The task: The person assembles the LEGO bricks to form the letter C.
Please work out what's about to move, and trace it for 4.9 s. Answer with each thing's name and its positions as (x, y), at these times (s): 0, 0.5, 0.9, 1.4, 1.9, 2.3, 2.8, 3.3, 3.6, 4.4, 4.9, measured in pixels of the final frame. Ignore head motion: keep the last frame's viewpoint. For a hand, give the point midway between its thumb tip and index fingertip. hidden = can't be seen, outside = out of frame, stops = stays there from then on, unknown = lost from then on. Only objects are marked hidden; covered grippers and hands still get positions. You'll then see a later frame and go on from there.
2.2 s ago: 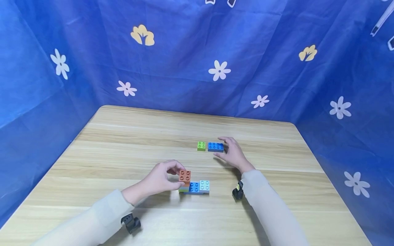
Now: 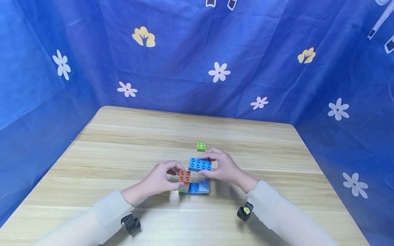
blue 2x4 LEGO brick: (200, 165) (196, 174) stops
right hand: (188, 167) (183, 176) (184, 177) (184, 176) (185, 177) (185, 177) (185, 177) (186, 176) (193, 173) (195, 148) (191, 147)

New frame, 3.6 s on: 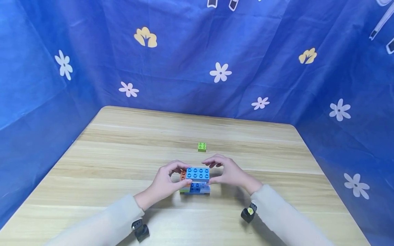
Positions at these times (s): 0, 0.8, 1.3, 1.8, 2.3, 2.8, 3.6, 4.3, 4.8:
lime green 2x2 LEGO brick: (202, 147) (202, 147) (202, 147) (206, 149) (212, 166) (212, 176) stops
right hand: (194, 173) (196, 148) (192, 147) (197, 150) (201, 167) (201, 177) stops

